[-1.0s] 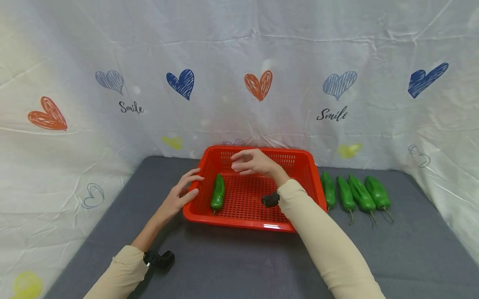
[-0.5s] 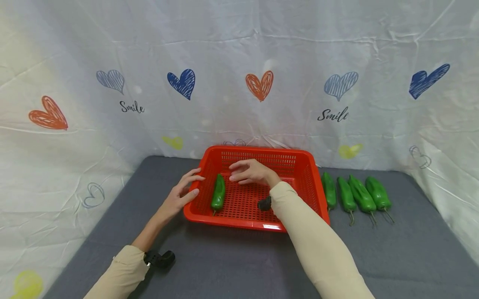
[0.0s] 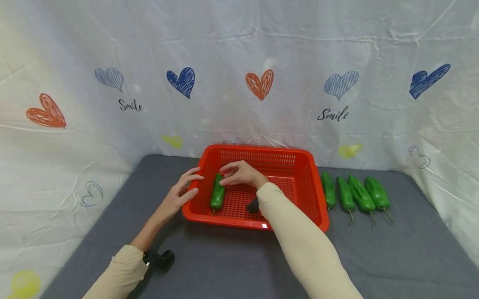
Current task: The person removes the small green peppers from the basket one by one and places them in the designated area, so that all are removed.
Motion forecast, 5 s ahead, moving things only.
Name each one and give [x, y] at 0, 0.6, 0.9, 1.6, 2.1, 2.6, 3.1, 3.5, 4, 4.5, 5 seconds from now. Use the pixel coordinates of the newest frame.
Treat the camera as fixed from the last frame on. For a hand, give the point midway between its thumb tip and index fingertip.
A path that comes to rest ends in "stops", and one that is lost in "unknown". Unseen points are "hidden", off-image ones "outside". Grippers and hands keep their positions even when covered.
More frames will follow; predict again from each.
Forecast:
small green pepper: [218, 193] [218, 193] [219, 191] [222, 183] [223, 177] [226, 172] [233, 169] [242, 168] [260, 169] [281, 171] [299, 174]
right hand: [219, 178] [214, 178] [215, 175] [220, 166] [222, 160] [225, 154] [231, 149] [240, 147] [257, 149] [277, 152] [296, 153]

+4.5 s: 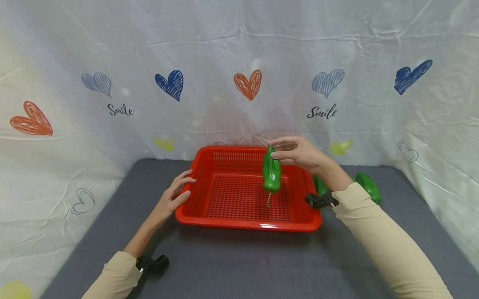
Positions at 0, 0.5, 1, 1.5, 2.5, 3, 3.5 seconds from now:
small green pepper: [272, 170] [289, 172] [311, 174] [337, 178] [376, 187] [387, 186] [388, 186]
right hand: [268, 151] [287, 152] [308, 154] [336, 158] [375, 169] [384, 167] [382, 169]

